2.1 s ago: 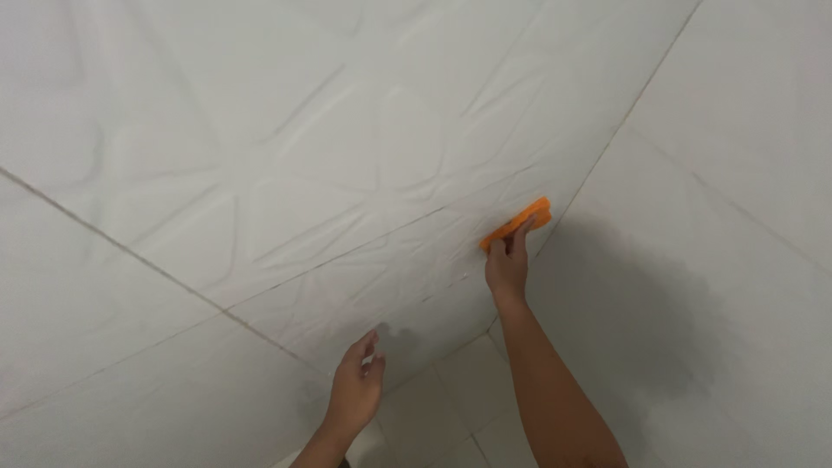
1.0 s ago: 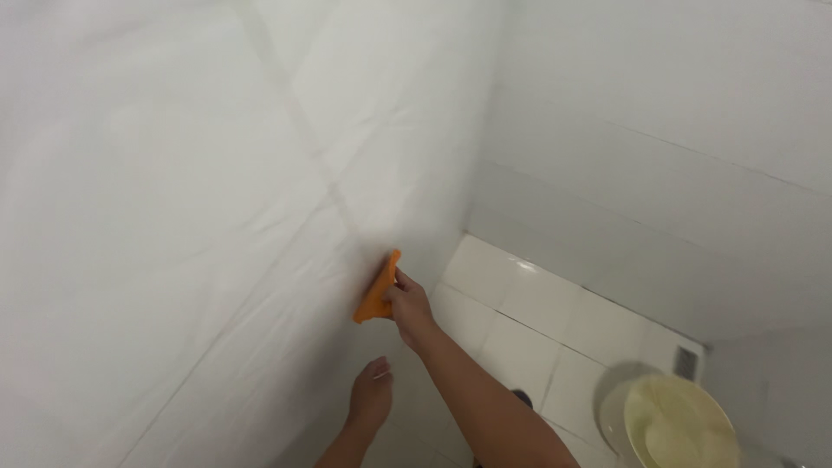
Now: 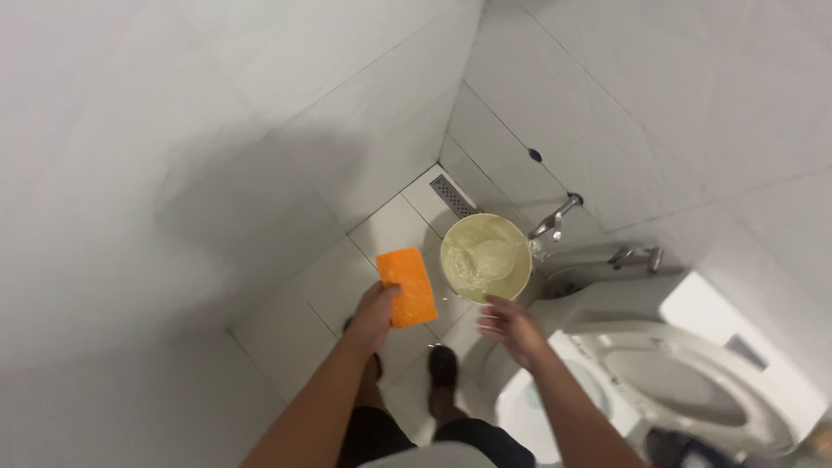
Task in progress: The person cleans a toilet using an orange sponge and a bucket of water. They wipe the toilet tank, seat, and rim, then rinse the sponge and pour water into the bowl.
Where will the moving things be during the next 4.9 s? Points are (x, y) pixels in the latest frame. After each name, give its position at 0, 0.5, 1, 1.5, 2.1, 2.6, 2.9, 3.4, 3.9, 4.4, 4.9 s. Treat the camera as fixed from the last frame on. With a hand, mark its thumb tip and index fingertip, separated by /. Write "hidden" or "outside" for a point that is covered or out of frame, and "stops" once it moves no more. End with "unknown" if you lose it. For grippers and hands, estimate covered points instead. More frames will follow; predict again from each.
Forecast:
orange sponge: (407, 287) (411, 238) (401, 228) (403, 228) (392, 234) (386, 227) (410, 221) (404, 226) (405, 238) (399, 241) (392, 260)
cream plastic water dipper: (491, 260) (491, 260) (474, 245) (434, 231) (422, 217) (428, 198) (456, 200) (475, 271) (457, 263) (431, 249) (453, 276)
left hand: (397, 285)/(405, 281) (406, 239)/(411, 233) (399, 230)/(401, 222) (403, 227)/(406, 222) (400, 232)/(398, 225) (395, 225)/(395, 219) (418, 217)/(415, 217) (402, 227)/(405, 218) (402, 235)/(405, 235) (399, 236)/(402, 237) (401, 253)/(388, 260)
right hand: (499, 304)/(488, 298) (479, 273)/(471, 274) (474, 254)/(462, 250) (437, 265)/(435, 275) (422, 253)/(432, 268) (424, 236)/(434, 244) (440, 235)/(449, 246) (467, 287)/(470, 288) (445, 278)/(445, 284) (425, 266)/(427, 270) (448, 276)/(443, 280)

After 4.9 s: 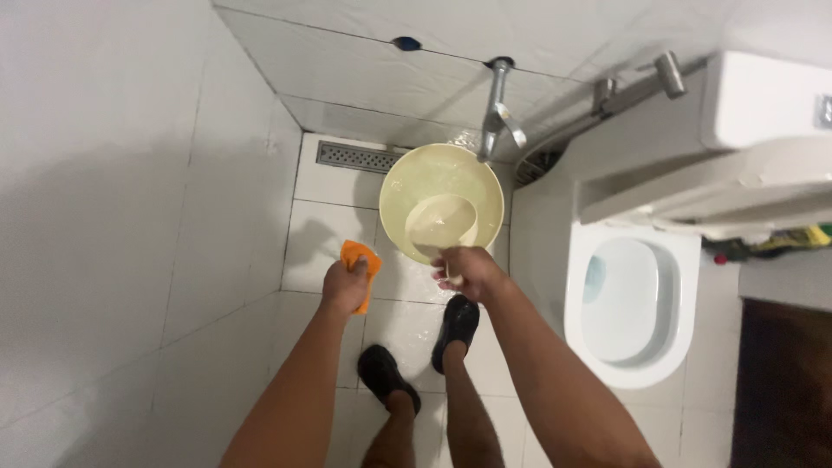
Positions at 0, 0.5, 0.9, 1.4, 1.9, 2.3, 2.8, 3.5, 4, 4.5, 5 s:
orange sponge: (360, 270) (482, 311) (663, 389) (810, 413) outside outside outside outside outside stops
cream plastic water dipper: (441, 226) (472, 237) stops
left hand: (365, 257)/(356, 272) (492, 291)/(485, 297) (666, 373)/(656, 369) (820, 406)/(795, 392) outside outside outside outside outside outside outside
right hand: (441, 250)/(437, 256) (505, 310)/(489, 314) (689, 393)/(663, 376) outside outside outside outside outside outside outside outside

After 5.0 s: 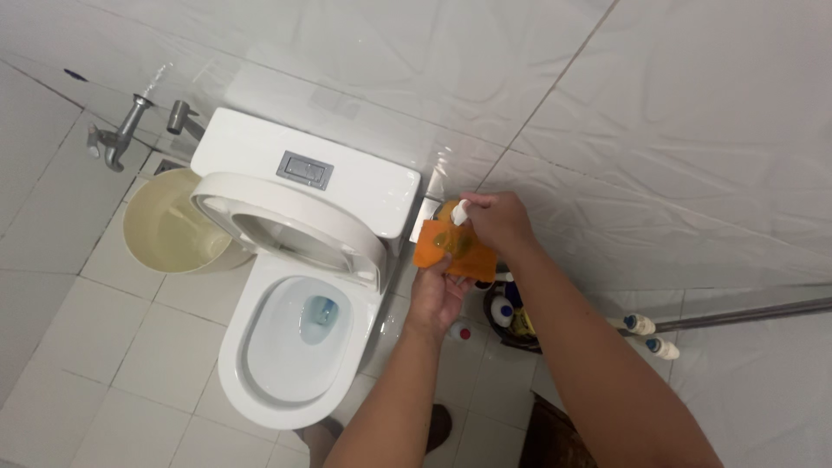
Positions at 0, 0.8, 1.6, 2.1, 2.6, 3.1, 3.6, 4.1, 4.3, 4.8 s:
orange sponge: (455, 250) (438, 245) (437, 319) (292, 191) (314, 158) (320, 168) (313, 154) (309, 162) (355, 191) (303, 171)
left hand: (445, 252)/(450, 236) (428, 246)/(432, 230) (424, 307)/(431, 285) (245, 195)/(236, 157) (224, 163)/(228, 129) (222, 171)/(228, 129) (210, 170)/(227, 129) (210, 171)/(229, 130) (205, 174)/(230, 133) (211, 180)/(240, 145)
right hand: (467, 204)/(463, 198) (467, 205)/(460, 198) (434, 314)/(439, 314) (297, 216)/(311, 179) (310, 164)/(329, 163) (314, 173)/(330, 171) (312, 167)/(324, 156) (311, 175)/(325, 167) (356, 209)/(365, 197) (294, 186)/(318, 177)

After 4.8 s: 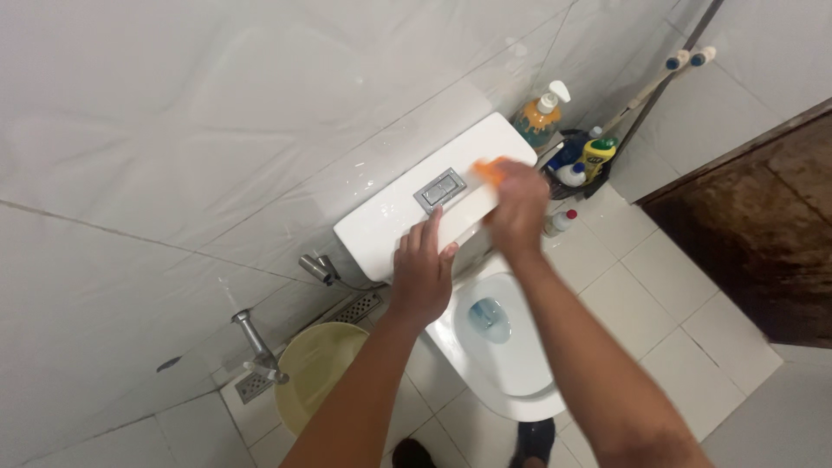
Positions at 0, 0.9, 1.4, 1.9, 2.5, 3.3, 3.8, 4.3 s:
orange sponge: (491, 173) (502, 179) (515, 180) (503, 184) (395, 271) (458, 193) (441, 231) (434, 231)
left hand: (453, 246)/(436, 208) (437, 234)/(420, 200) (441, 238)/(427, 208) (437, 252)/(428, 224) (394, 288)/(379, 265) (398, 281)/(384, 272) stops
right hand: (507, 181)/(498, 169) (507, 179)/(505, 153) (517, 189)/(522, 169) (504, 195)/(507, 177) (401, 284)/(390, 266) (459, 210)/(464, 183) (432, 250)/(441, 229) (441, 229)/(446, 225)

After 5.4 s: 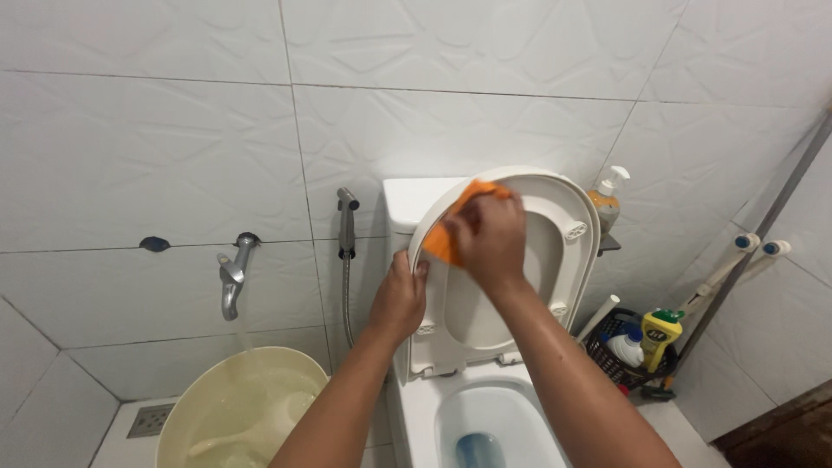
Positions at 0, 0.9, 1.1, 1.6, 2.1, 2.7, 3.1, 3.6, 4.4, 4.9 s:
orange sponge: (460, 220) (477, 211) (446, 230) (488, 201) (453, 225) (449, 224) (456, 205) (563, 202) (567, 216) (540, 191)
left hand: (423, 263)/(413, 257) (424, 261)/(411, 258) (422, 267)/(413, 255) (424, 263)/(411, 257) (426, 265)/(412, 262) (424, 268)/(415, 257) (428, 264)/(413, 262) (426, 260)/(413, 260) (505, 184)/(507, 165) (512, 181)/(512, 162)
right hand: (449, 216)/(468, 215) (482, 196)/(486, 198) (442, 229)/(448, 223) (474, 196)/(475, 198) (466, 202)/(469, 206) (447, 227)/(445, 209) (440, 221)/(434, 216) (574, 192)/(600, 174) (588, 198)/(587, 183) (570, 160)/(562, 171)

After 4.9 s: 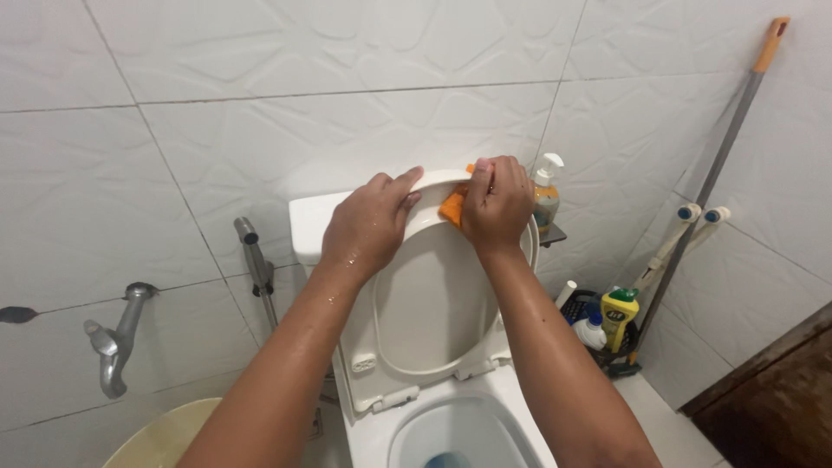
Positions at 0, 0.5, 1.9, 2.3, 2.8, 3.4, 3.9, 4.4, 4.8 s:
orange sponge: (459, 199) (501, 289) (517, 254) (506, 318) (500, 348) (467, 357) (429, 378) (395, 392) (421, 370)
left hand: (417, 194)/(419, 172) (414, 197)/(415, 176) (417, 196)/(417, 176) (414, 198)/(417, 178) (418, 197)/(418, 175) (417, 196)/(417, 174) (411, 197)/(411, 175) (411, 200)/(412, 178) (410, 204)/(397, 192)
right hand: (483, 163)/(480, 174) (519, 252)/(524, 259) (526, 244)/(530, 226) (521, 312)/(513, 308) (511, 344)/(512, 340) (473, 362)/(481, 338) (427, 377)/(432, 372) (409, 381)/(404, 364) (422, 384)/(421, 361)

